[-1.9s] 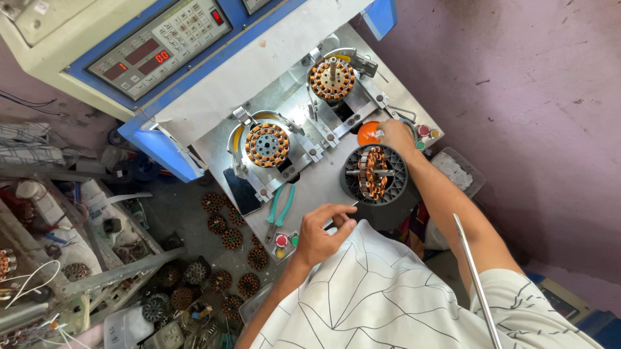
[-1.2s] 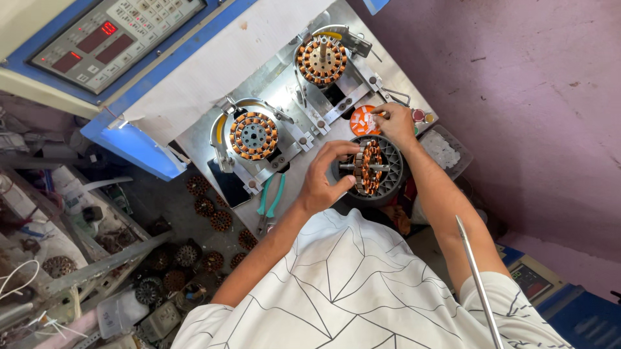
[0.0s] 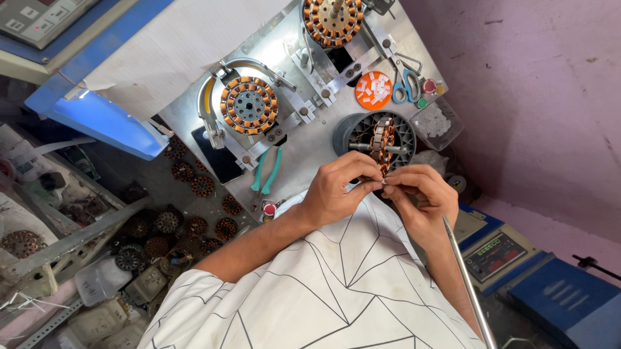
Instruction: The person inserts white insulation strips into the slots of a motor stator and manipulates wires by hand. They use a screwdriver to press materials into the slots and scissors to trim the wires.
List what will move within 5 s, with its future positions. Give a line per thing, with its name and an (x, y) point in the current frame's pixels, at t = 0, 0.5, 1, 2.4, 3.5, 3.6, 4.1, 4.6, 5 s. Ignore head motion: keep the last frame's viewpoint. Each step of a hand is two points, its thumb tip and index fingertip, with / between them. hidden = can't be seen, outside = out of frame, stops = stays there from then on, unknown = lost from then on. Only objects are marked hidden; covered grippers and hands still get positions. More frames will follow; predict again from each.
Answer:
copper-wound motor stator: (383, 145) (383, 145) (379, 149) (383, 157) (382, 161) (381, 162) (378, 149) stops
steel stator shaft: (390, 149) (390, 149) (374, 148) (399, 154) hidden hidden (390, 148) stops
green-handled screwdriver: (470, 286) (470, 286) (470, 286) (470, 286) (470, 286) (470, 286) (404, 326) (427, 168) (402, 182)
white insulation strip: (384, 181) (375, 190) (386, 159) (386, 159) hidden hidden hidden hidden hidden
left hand: (376, 186)/(376, 176) (371, 193)/(371, 183) (365, 157)/(373, 132) (377, 157)/(389, 140) (372, 169)/(388, 137) (372, 167)/(388, 137) (384, 180)/(392, 114) (364, 152)/(385, 127) (369, 152)/(385, 136)
right hand: (387, 187)/(388, 180) (379, 193)/(381, 185) (387, 162)/(392, 158) (387, 165)/(387, 158) (390, 159)/(393, 151) (387, 158)/(391, 149) (461, 280)/outside (402, 158)/(455, 160) (387, 164)/(413, 186)

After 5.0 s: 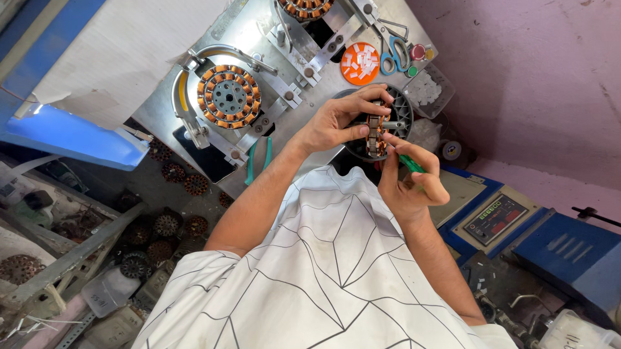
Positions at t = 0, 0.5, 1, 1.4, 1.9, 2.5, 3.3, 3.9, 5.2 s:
copper-wound motor stator: (376, 131) (377, 132) (378, 132) (376, 128) (382, 126) (381, 125) (360, 118) (360, 118) (358, 130)
steel stator shaft: (390, 125) (390, 126) (386, 125) (383, 125) (379, 124) (374, 124) (370, 124) (370, 124) (394, 126)
green-handled screwdriver: (407, 161) (426, 115) (431, 100) (389, 135) (396, 58) (389, 50) (397, 153) (396, 165) (406, 153)
white insulation strip: hidden hidden hidden hidden hidden (386, 55) (372, 151) (359, 155) (363, 132)
left hand: (369, 134)/(385, 115) (369, 129)/(384, 112) (372, 130)/(385, 115) (369, 124)/(382, 110) (390, 155)/(394, 97) (395, 163)/(391, 92) (368, 154)/(367, 150) (355, 157)/(354, 149) (355, 134)/(364, 120)
right hand: (390, 146)/(421, 168) (397, 116)/(446, 96) (404, 107)/(443, 74) (382, 137)/(391, 145) (390, 57)/(389, 48) (386, 52)/(387, 47) (379, 151)/(380, 144) (366, 155)/(367, 152) (366, 138)/(366, 131)

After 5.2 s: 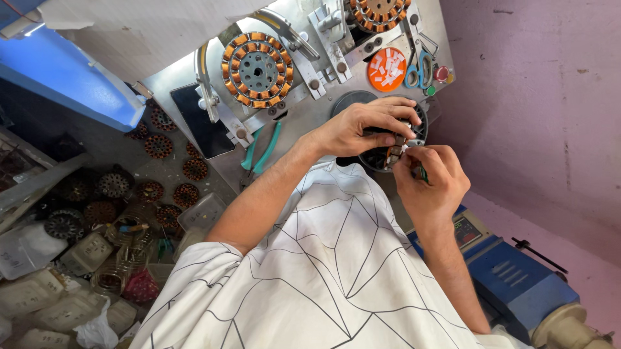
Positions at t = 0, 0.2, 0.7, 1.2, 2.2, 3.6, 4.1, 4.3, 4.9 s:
copper-wound motor stator: (400, 145) (399, 144) (398, 146) (398, 143) (399, 151) (372, 129) (373, 136) (379, 133) (264, 92)
steel stator shaft: (414, 143) (415, 143) (417, 143) hidden hidden (369, 135) (419, 149) (398, 161) hidden
green-handled screwdriver: (423, 174) (419, 173) (423, 172) (422, 155) (446, 167) hidden (464, 153) (467, 154) (379, 162)
left hand: (394, 148)/(411, 137) (394, 148)/(411, 136) (392, 149)/(410, 137) (391, 150)/(408, 137) (390, 162)/(411, 140) (399, 148)/(408, 126) (476, 166)/(478, 158) (451, 157)/(434, 161) (283, 140)/(263, 119)
right hand: (405, 155)/(410, 150) (405, 153)/(409, 151) (405, 156)/(409, 149) (404, 155)/(407, 145) (408, 155)/(411, 146) (398, 171)/(411, 132) (451, 162)/(437, 137) (458, 158)/(441, 138) (349, 140)/(334, 111)

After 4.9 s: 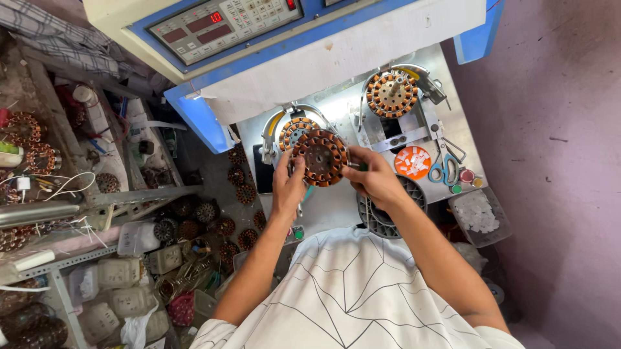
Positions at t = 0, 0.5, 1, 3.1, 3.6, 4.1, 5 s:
copper-wound motor stator: (319, 157) (301, 136) (297, 130) (312, 145) stops
copper-wound motor stator: hidden hidden hidden (426, 232) (368, 241) (389, 248) (417, 218)
green-handled screwdriver: (367, 199) hidden hidden (427, 283) hidden hidden (428, 276)
left hand: (303, 159)/(299, 150) (289, 139)/(274, 122) (288, 142)/(272, 116) (430, 224)/(439, 209) unknown
right hand: (345, 170)/(343, 154) (305, 165)/(324, 129) (302, 158)/(321, 121) (442, 244)/(439, 246) (366, 231)/(364, 236) (392, 249)/(394, 253) (440, 241)/(444, 257)

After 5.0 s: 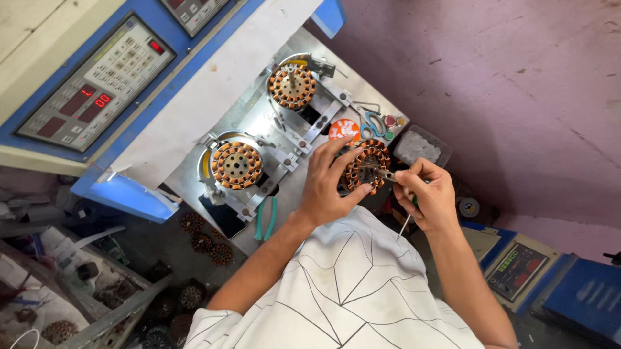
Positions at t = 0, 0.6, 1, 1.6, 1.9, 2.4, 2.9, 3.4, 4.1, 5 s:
copper-wound motor stator: (366, 167) (327, 175) (329, 177) (338, 176) (341, 179) (378, 200) (352, 178) (344, 178) stops
steel stator shaft: (382, 174) (330, 174) (336, 181) (344, 191) (349, 197) (358, 209) (335, 179) (350, 177) (333, 178) (342, 176)
green-handled screwdriver: (410, 211) (381, 175) (397, 174) (440, 172) hidden hidden hidden hidden (293, 200) (292, 190)
left hand: (366, 188)/(357, 152) (319, 178)/(311, 157) (330, 185)/(323, 177) (358, 191)/(343, 154) (354, 179)/(349, 172) (353, 221)/(350, 212) (251, 229)/(257, 226) (338, 174)/(339, 151) (258, 220)/(255, 218) (324, 184)/(326, 184)
right hand: (400, 173)/(412, 185) (358, 173)/(353, 155) (351, 176)/(353, 171) (406, 160)/(402, 159) (392, 297)/(378, 260) (416, 232)/(359, 160) (349, 210)/(348, 153) (342, 210)/(343, 151) (302, 216)/(286, 206) (324, 226)/(313, 217)

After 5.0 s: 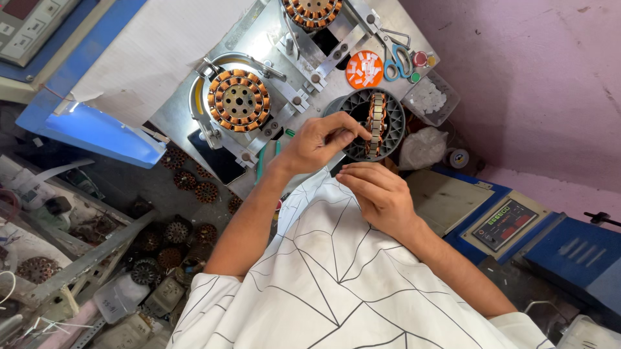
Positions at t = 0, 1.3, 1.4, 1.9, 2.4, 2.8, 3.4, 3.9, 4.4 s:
copper-wound motor stator: (376, 124) (390, 118) (388, 115) (387, 114) (383, 113) (381, 111) (383, 116) stops
left hand: (353, 136)/(357, 136) (397, 131)/(401, 100) (394, 131)/(398, 112) (388, 128)/(389, 120) (386, 127)/(385, 122) (385, 127)/(384, 123) (386, 132)/(387, 125) stops
right hand: (351, 183)/(342, 174) (432, 113)/(441, 106) (431, 112)/(442, 105) (424, 115)/(444, 111) (394, 126)/(396, 117) (396, 137)/(398, 134) (393, 141)/(399, 139) (396, 134)/(399, 131) (400, 124)/(402, 123)

